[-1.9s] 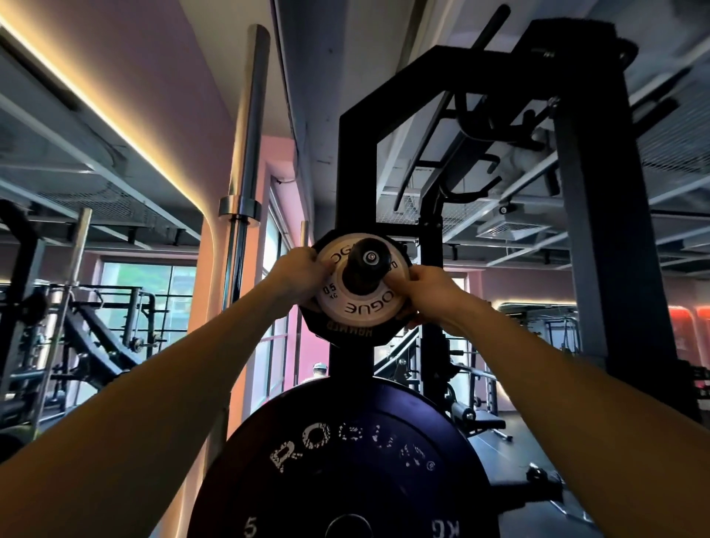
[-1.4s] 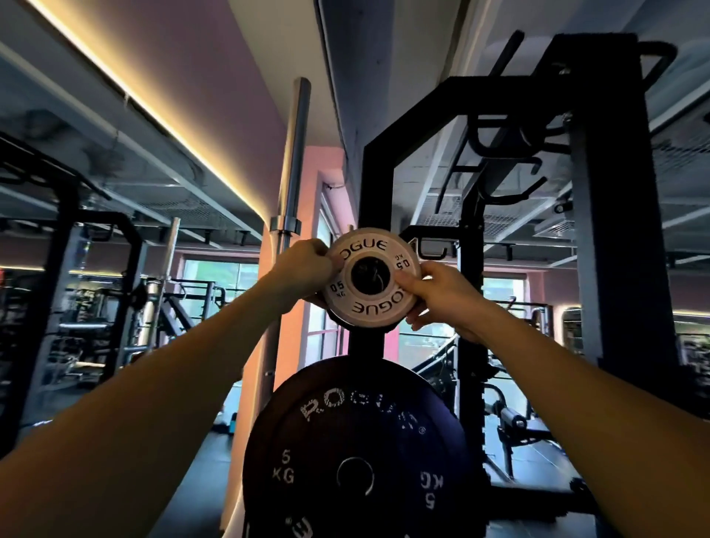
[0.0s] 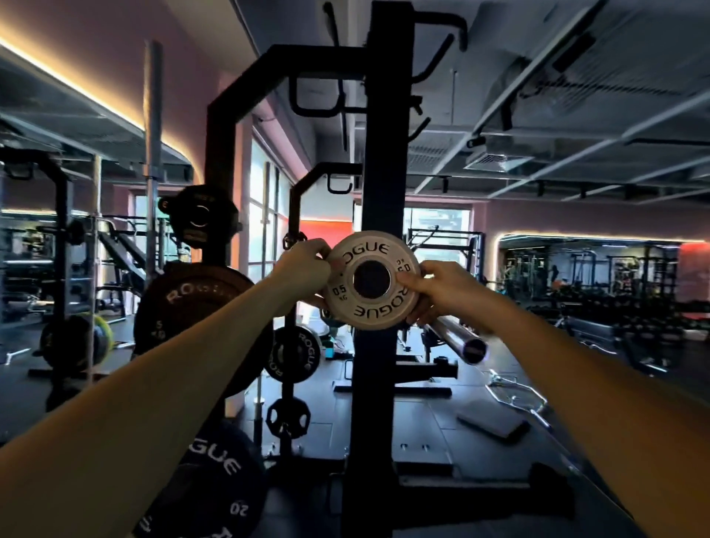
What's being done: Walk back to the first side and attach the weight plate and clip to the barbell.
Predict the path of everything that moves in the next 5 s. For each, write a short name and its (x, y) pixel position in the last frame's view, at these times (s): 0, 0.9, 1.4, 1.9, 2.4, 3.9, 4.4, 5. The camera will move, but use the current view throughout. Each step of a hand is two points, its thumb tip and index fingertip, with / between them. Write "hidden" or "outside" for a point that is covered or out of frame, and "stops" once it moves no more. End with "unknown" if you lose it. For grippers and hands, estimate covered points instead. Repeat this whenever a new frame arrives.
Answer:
small white Rogue weight plate: (372, 280) (478, 351) (471, 348) (449, 330) (432, 315) (424, 309) stops
left hand: (336, 264)/(336, 266) (445, 341)/(447, 340) (441, 342)/(442, 335) (422, 326)/(424, 324) (414, 311)/(410, 309) (443, 350)/(432, 343) (548, 379)/(527, 366) (546, 432)/(535, 428)
right hand: (398, 276)/(402, 286) (499, 344)/(507, 350) (492, 346)/(498, 349) (465, 325)/(472, 331) (444, 313)/(446, 316) (476, 341)/(481, 328) (575, 389)/(580, 374) (578, 447)/(581, 443)

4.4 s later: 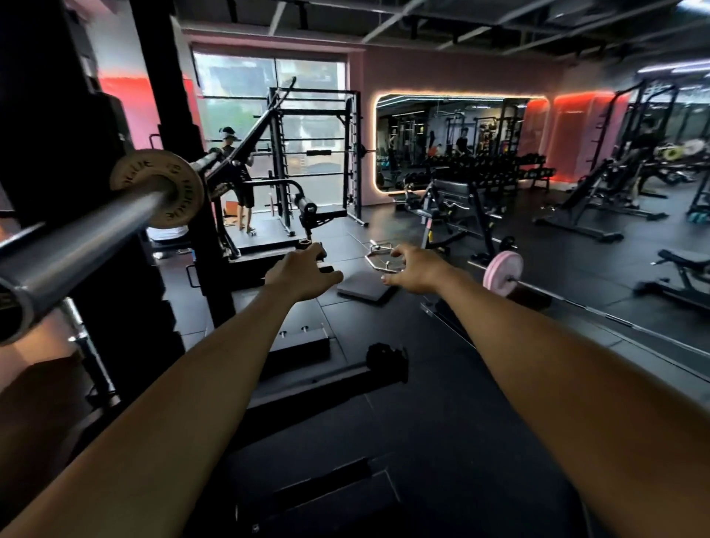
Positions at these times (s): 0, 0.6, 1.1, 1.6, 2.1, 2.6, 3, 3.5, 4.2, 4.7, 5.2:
black barbell clip: (384, 358) (384, 358) (384, 353) (386, 333) (396, 317) (380, 283) (151, 396) hidden outside (87, 210) (135, 185)
left hand: (345, 274)/(325, 257) (374, 319)/(365, 315) (373, 351)/(370, 351) (376, 327)/(372, 324) (379, 308)/(371, 303) (347, 268)/(333, 254) (74, 345)/(51, 305) unknown
right hand: (380, 280)/(393, 255) (404, 327)/(410, 319) (401, 355)/(400, 350) (407, 332)/(406, 332) (423, 315)/(425, 313) (425, 276)/(430, 273) (273, 354)/(300, 337) outside (92, 245)/(101, 272) (134, 208)/(144, 226) (167, 185)/(174, 195)

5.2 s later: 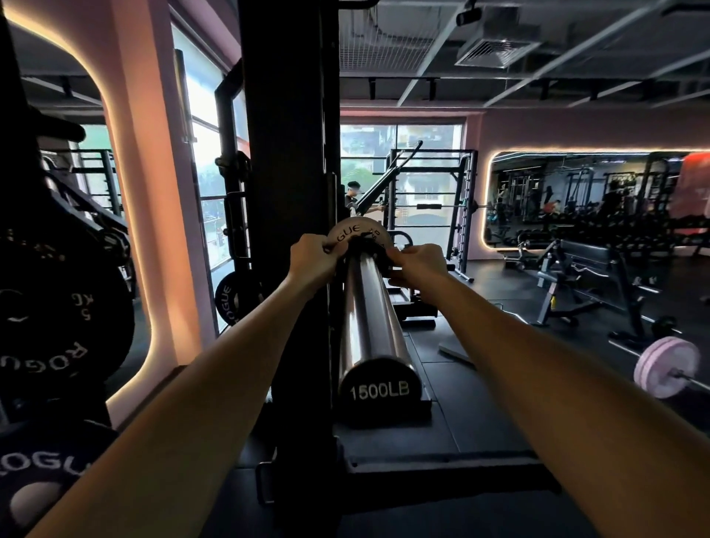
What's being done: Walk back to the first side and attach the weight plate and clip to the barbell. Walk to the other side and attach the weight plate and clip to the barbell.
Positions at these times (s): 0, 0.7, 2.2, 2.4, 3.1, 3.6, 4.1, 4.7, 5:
left hand: (343, 244)/(339, 263) (344, 236)/(341, 246) (377, 229)/(378, 243) (364, 220)/(359, 234) outside outside outside outside outside
right hand: (385, 253)/(390, 263) (380, 232)/(379, 234) (375, 248)/(379, 259) (376, 253)/(379, 261) outside outside unknown

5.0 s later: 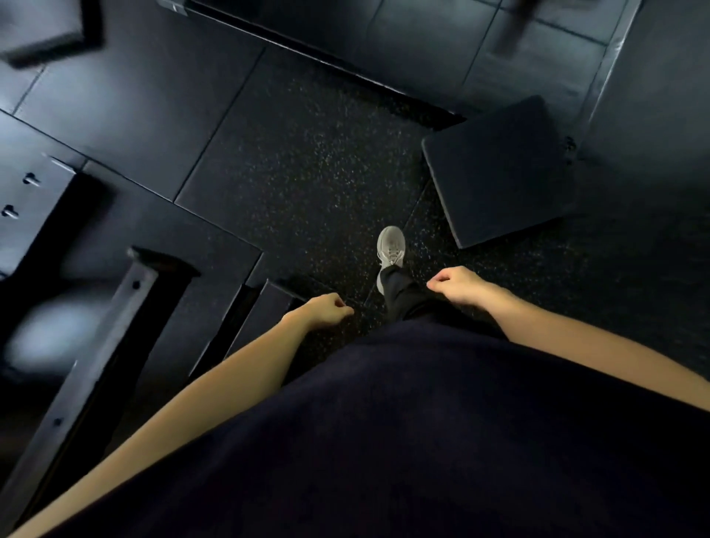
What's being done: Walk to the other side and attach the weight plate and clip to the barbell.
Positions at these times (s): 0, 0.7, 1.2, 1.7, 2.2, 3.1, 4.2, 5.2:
left hand: (353, 309)/(343, 309) (272, 120)/(272, 136) outside/(169, 9) outside outside outside outside outside
right hand: (426, 282)/(429, 285) (333, 65)/(339, 74) outside outside outside outside outside outside

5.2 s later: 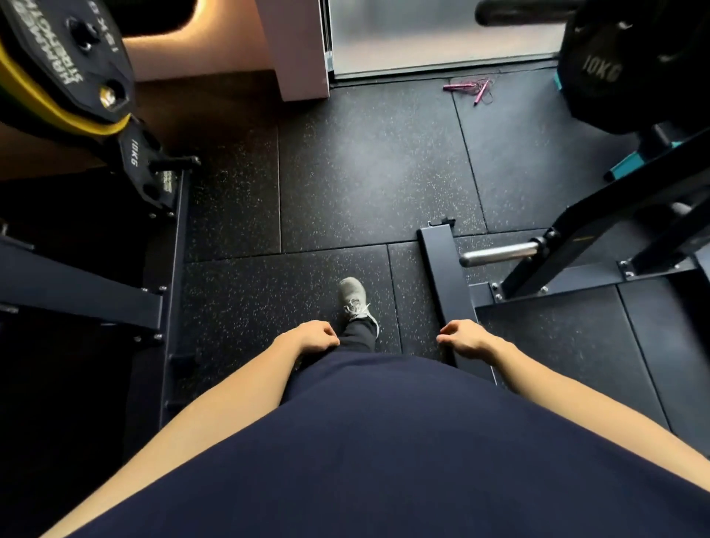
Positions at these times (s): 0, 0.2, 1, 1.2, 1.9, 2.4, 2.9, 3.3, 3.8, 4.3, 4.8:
left hand: (337, 342)/(336, 344) (337, 284)/(337, 287) (320, 130)/(315, 135) (310, 91)/(302, 98) (253, 62)/(240, 79) outside outside unknown
right hand: (438, 338)/(442, 335) (432, 282)/(438, 281) (394, 127)/(404, 136) (367, 87)/(376, 92) (276, 34)/(271, 40) outside outside unknown

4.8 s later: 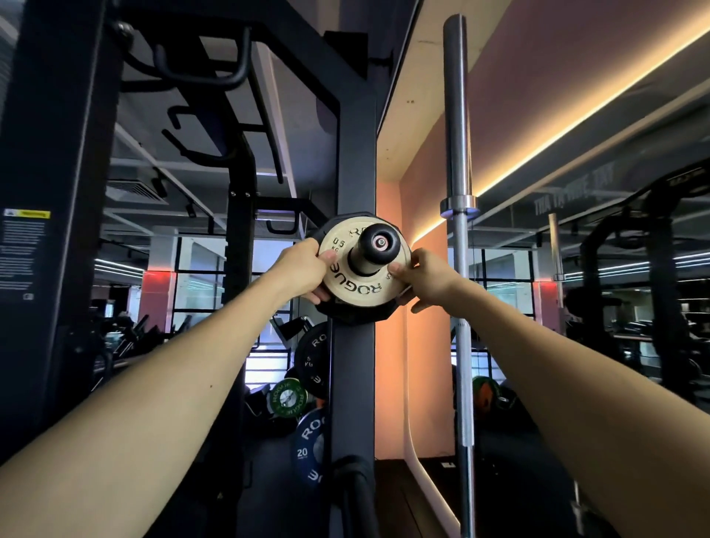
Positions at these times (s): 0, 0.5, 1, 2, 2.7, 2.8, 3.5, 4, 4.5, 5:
small white Rogue weight plate: (365, 262) (360, 271) outside outside outside hidden hidden hidden hidden outside
left hand: (333, 249)/(324, 265) (296, 260)/(286, 281) outside unknown
right hand: (392, 264)/(402, 272) (401, 277)/(416, 280) outside outside outside unknown

